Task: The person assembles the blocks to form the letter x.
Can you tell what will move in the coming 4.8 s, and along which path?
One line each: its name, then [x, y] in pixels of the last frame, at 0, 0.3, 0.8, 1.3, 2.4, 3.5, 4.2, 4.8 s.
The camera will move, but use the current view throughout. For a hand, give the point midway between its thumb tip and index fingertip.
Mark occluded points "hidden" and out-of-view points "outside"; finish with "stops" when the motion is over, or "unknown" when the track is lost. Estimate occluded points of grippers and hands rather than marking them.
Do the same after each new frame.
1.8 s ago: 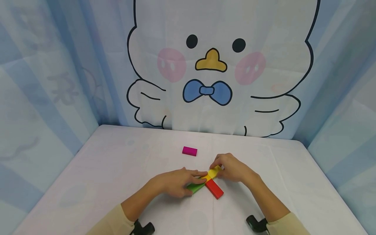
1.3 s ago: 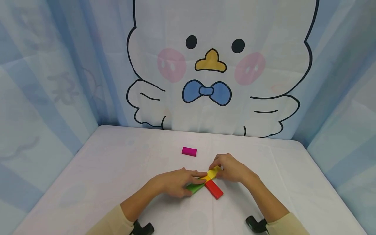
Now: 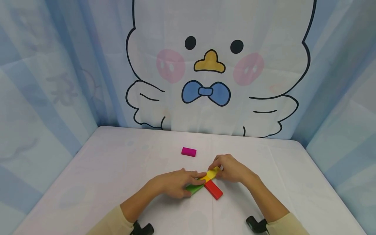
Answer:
right hand: [212, 173] [213, 172] [212, 173] [212, 172] [216, 178] [212, 187] unknown

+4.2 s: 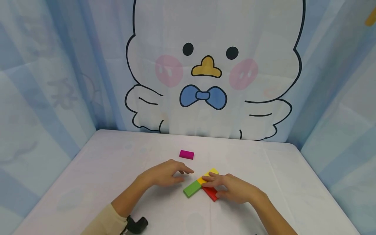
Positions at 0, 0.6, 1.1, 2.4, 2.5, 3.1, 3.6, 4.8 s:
magenta rectangular block: [187, 155] [187, 155] [187, 155] [187, 154] [187, 154] [188, 155] [189, 157] [193, 167]
left hand: [190, 177] [186, 170] [184, 158] [192, 156] [192, 155] [191, 156] [193, 157] [195, 167]

